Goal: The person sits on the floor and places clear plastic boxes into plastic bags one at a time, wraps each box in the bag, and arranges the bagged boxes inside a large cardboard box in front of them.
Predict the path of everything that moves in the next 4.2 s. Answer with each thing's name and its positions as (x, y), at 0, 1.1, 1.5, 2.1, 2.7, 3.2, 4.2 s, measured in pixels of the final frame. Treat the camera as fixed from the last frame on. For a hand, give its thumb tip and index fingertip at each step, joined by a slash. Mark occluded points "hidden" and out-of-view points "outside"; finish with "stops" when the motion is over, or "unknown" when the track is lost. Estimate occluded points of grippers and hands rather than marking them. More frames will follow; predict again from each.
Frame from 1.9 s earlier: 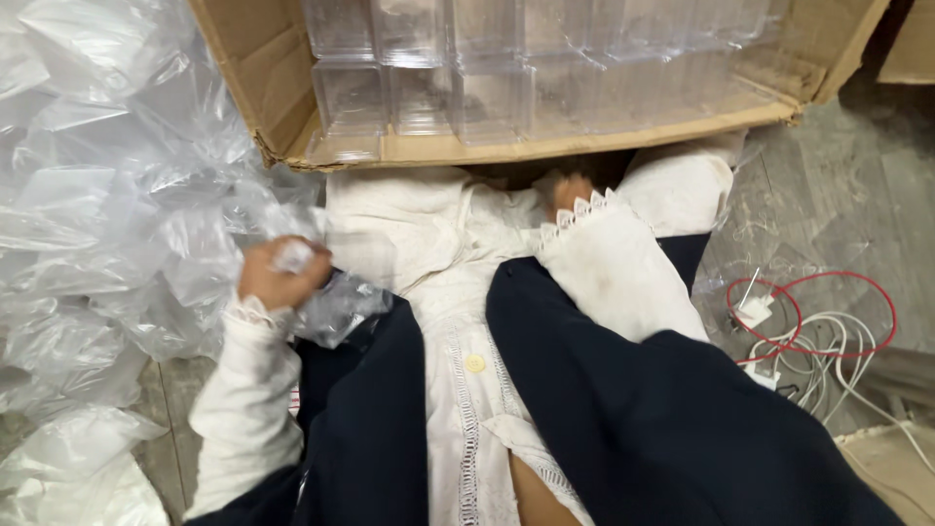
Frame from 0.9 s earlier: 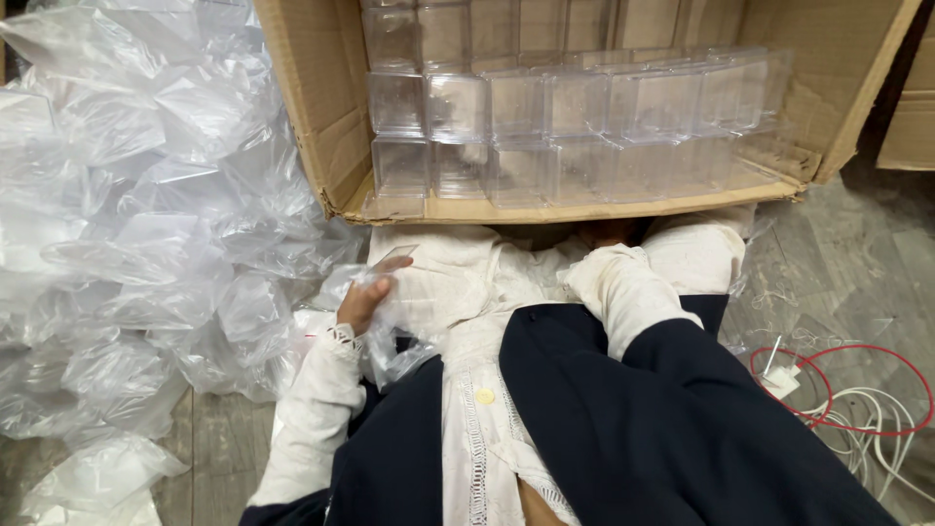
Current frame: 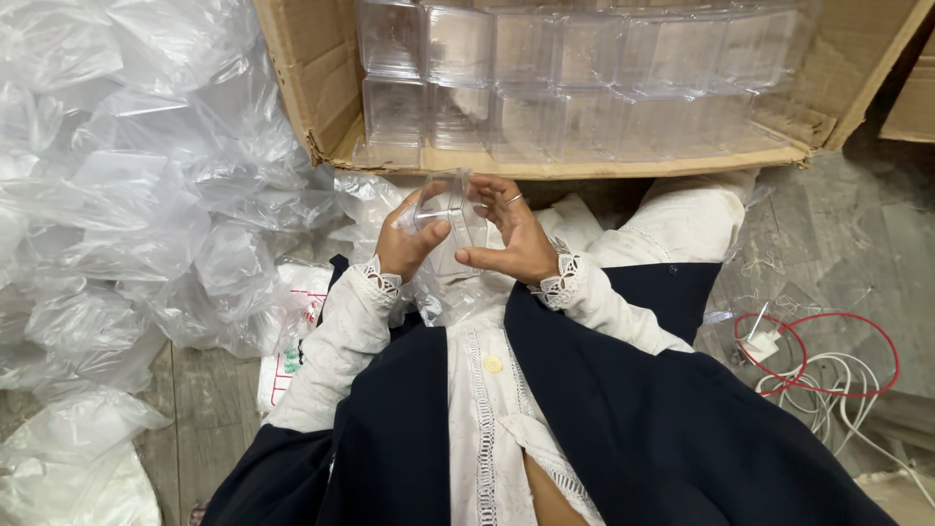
clear plastic box: (453, 213) (459, 220) (498, 182) (544, 130) (544, 130) (544, 130) (519, 132)
thin clear plastic bag: (416, 270) (422, 275) (436, 278) (434, 239) (500, 135) (478, 196) (499, 182)
left hand: (443, 225)/(440, 188) (466, 255)/(439, 187) (461, 232)/(452, 191) (457, 177)/(469, 146) (486, 196)/(455, 140) (472, 147)/(464, 152) (489, 86)/(490, 94)
right hand: (463, 258)/(473, 181) (477, 268)/(478, 188) (494, 229)/(502, 155) (472, 213)/(465, 141) (520, 172)/(538, 182) (520, 176)/(520, 159) (561, 105)/(556, 100)

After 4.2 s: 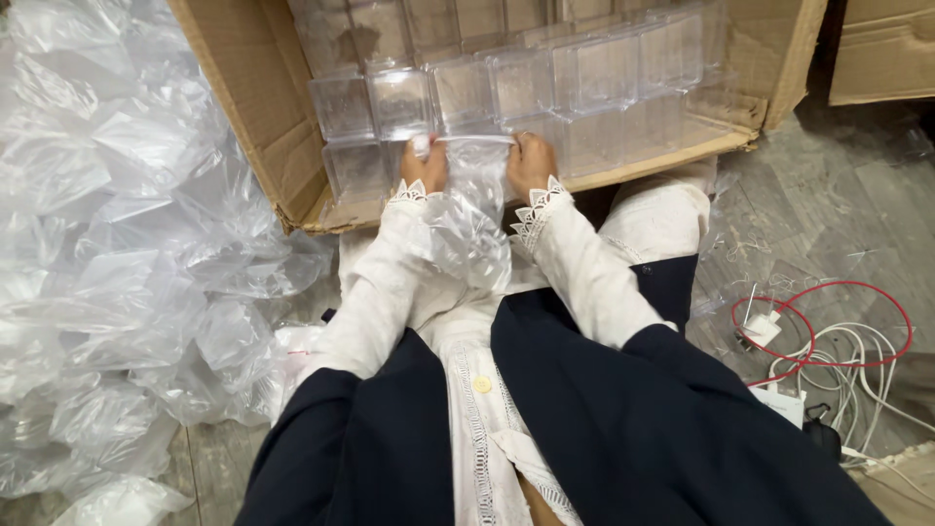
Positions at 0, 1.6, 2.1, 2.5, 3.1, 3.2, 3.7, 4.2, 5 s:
clear plastic box: hidden hidden hidden (748, 278) (723, 242) (606, 225) (461, 246) (454, 257) (480, 207)
thin clear plastic bag: hidden hidden (439, 277) (451, 303) (480, 304) (498, 291) (445, 312) stops
right hand: (513, 136)/(508, 132) (506, 234)/(501, 213) (604, 287)/(643, 251) (718, 282)/(769, 255) (680, 275)/(737, 225) (602, 282)/(641, 214) (472, 293)/(476, 227) (465, 301)/(465, 228) (485, 248)/(482, 187)

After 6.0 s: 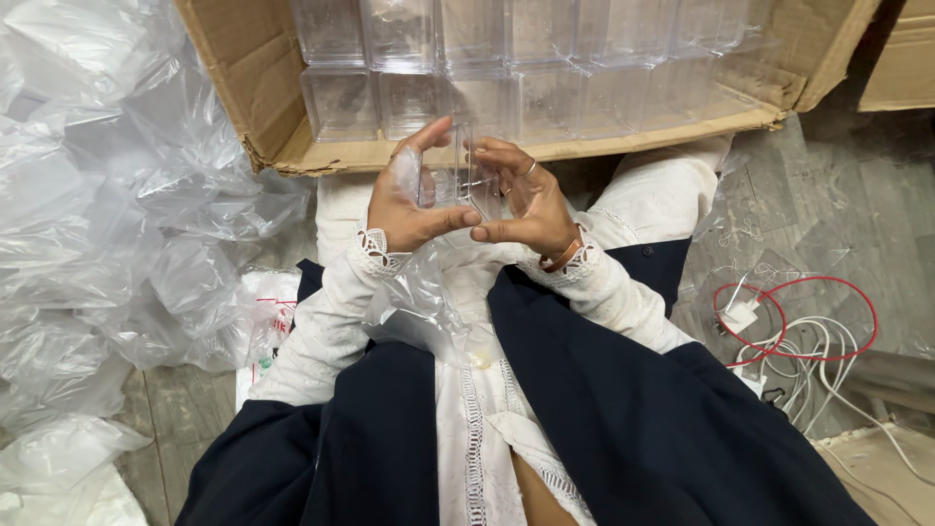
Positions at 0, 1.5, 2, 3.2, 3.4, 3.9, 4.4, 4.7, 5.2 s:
clear plastic box: (459, 175) (454, 184) (482, 129) (490, 108) (481, 109) (474, 115) stops
thin clear plastic bag: (431, 292) (430, 281) (458, 225) (428, 232) (434, 214) (436, 184) (400, 200) (442, 221) (455, 225)
left hand: (478, 222)/(442, 118) (431, 149)/(455, 154) (452, 166)/(423, 102) (433, 160)/(428, 139) (390, 121)/(416, 118) (367, 120)/(398, 106) (327, 117)/(367, 112) (401, 146)/(413, 124) (452, 176)/(447, 169)
right hand: (478, 235)/(480, 153) (473, 220)/(471, 150) (474, 168)/(495, 102) (498, 123)/(502, 78) (485, 110)/(487, 60) (470, 198)/(466, 170) (479, 260)/(456, 248) (455, 177)/(453, 149) (482, 158)/(483, 178)

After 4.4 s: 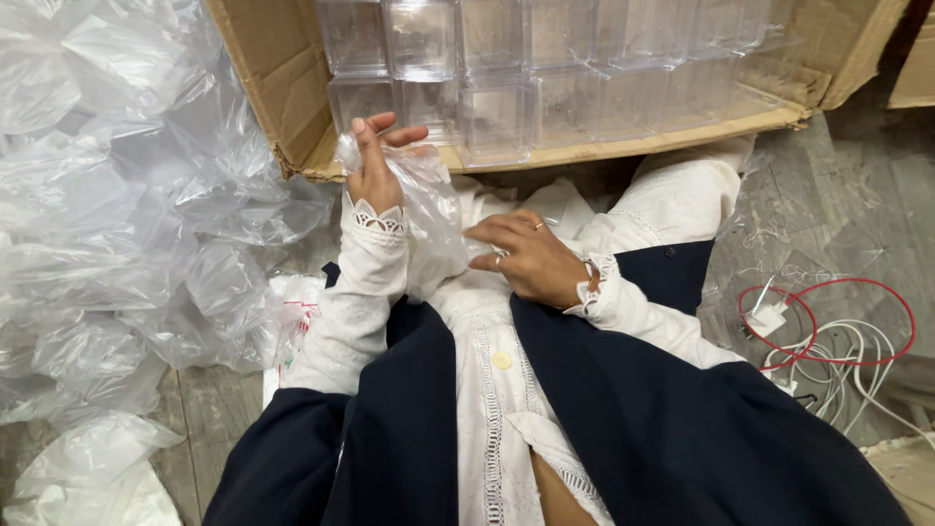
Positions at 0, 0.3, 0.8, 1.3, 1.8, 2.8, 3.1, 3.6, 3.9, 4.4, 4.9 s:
thin clear plastic bag: (424, 205) (466, 224) (478, 228) (476, 233) (478, 228) (468, 246) (496, 179) (407, 255) (395, 244) (410, 175) (397, 261)
left hand: (355, 125)/(392, 120) (427, 151)/(438, 130) (476, 179)/(470, 173) (475, 191)/(465, 169) (478, 190)/(463, 154) (423, 202)/(439, 219) (454, 128)/(453, 117) (366, 214)/(356, 201) (386, 260)/(379, 242) (427, 271)/(422, 254) (370, 239)/(365, 222)
right hand: (502, 262)/(480, 251) (479, 181)/(476, 153) (505, 162)/(505, 182) (492, 186)/(489, 176) (500, 181)/(501, 168) (521, 191)/(514, 187) (548, 114)/(547, 114) (445, 213)/(441, 208) (445, 237)/(436, 208) (439, 149)/(429, 152) (429, 257)/(420, 232)

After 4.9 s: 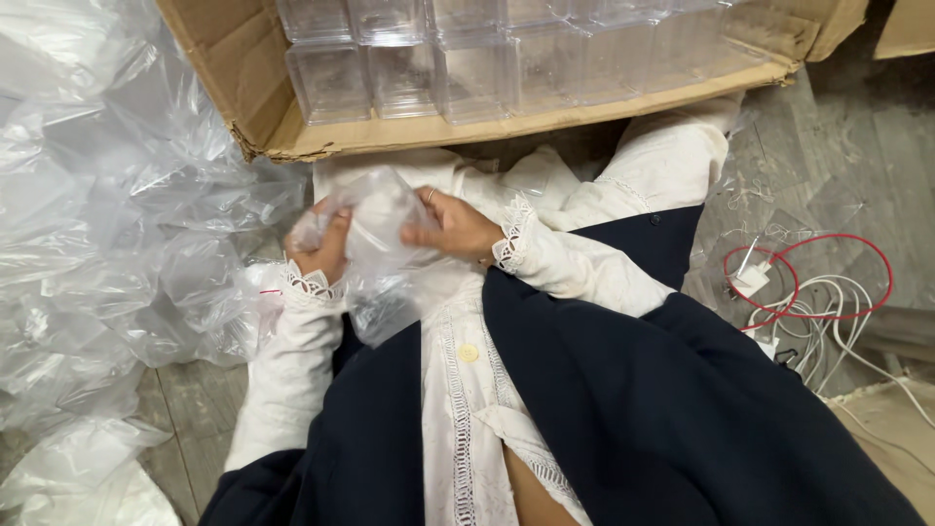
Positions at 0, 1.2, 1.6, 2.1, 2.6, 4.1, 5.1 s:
clear plastic box: hidden hidden hidden (517, 176) (503, 171) (414, 256) (408, 193)
thin clear plastic bag: (377, 241) (9, 252) hidden hidden hidden hidden hidden
thin clear plastic bag: hidden hidden (270, 211) (317, 262) (275, 253) (360, 248) (353, 178)
left hand: (347, 219)/(341, 201) outside (287, 247)/(262, 235) (315, 253)/(289, 257) (327, 240)/(307, 245) (381, 245)/(399, 248) (423, 234)/(386, 161)
right hand: (409, 235)/(399, 209) (467, 194)/(470, 181) (527, 198)/(546, 178) (510, 189)/(527, 137) (499, 206)/(508, 141) (439, 280)/(410, 235) (432, 248)/(431, 152)

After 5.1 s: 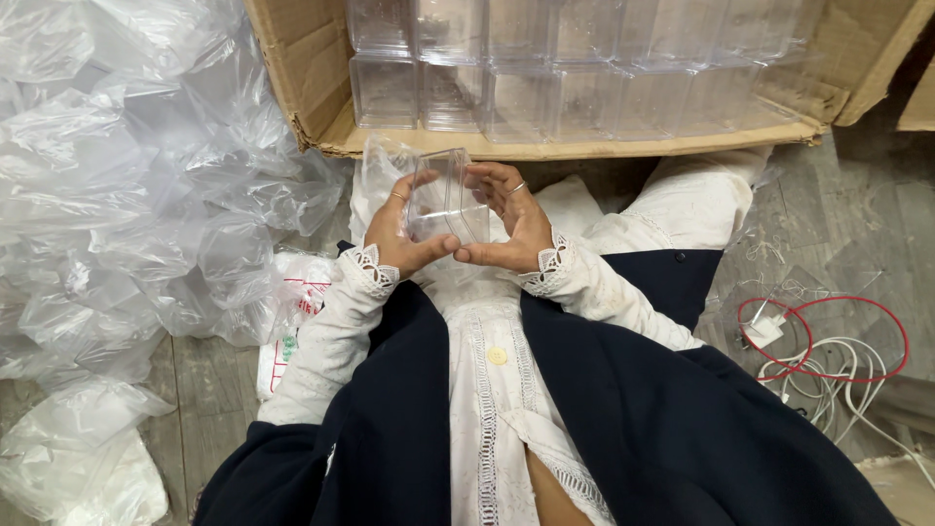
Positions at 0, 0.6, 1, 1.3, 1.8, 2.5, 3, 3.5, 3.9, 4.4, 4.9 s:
clear plastic box: (450, 202) (448, 205) (449, 228) (456, 213) (459, 214) (584, 105) (591, 107) stops
thin clear plastic bag: (397, 183) (395, 186) (430, 252) (416, 202) (416, 201) (439, 203) (454, 213) (461, 194) (496, 164) (443, 221) (506, 220)
left hand: (455, 243)/(429, 172) (458, 248)/(435, 172) (444, 217)/(464, 222) (456, 248)/(438, 183) (466, 245)/(437, 187) (415, 158)/(437, 153) (435, 174)/(461, 175) (415, 149)/(426, 146) (452, 184)/(459, 182) (451, 166)/(473, 168) (485, 133)/(490, 145)
right hand: (463, 257)/(474, 168) (463, 260)/(477, 172) (480, 279)/(473, 188) (479, 264)/(468, 184) (471, 260)/(472, 190) (553, 116)/(611, 66) (490, 200)/(479, 154) (530, 151)/(526, 150) (549, 138)/(543, 133) (536, 183)/(539, 143) (582, 171)/(586, 162)

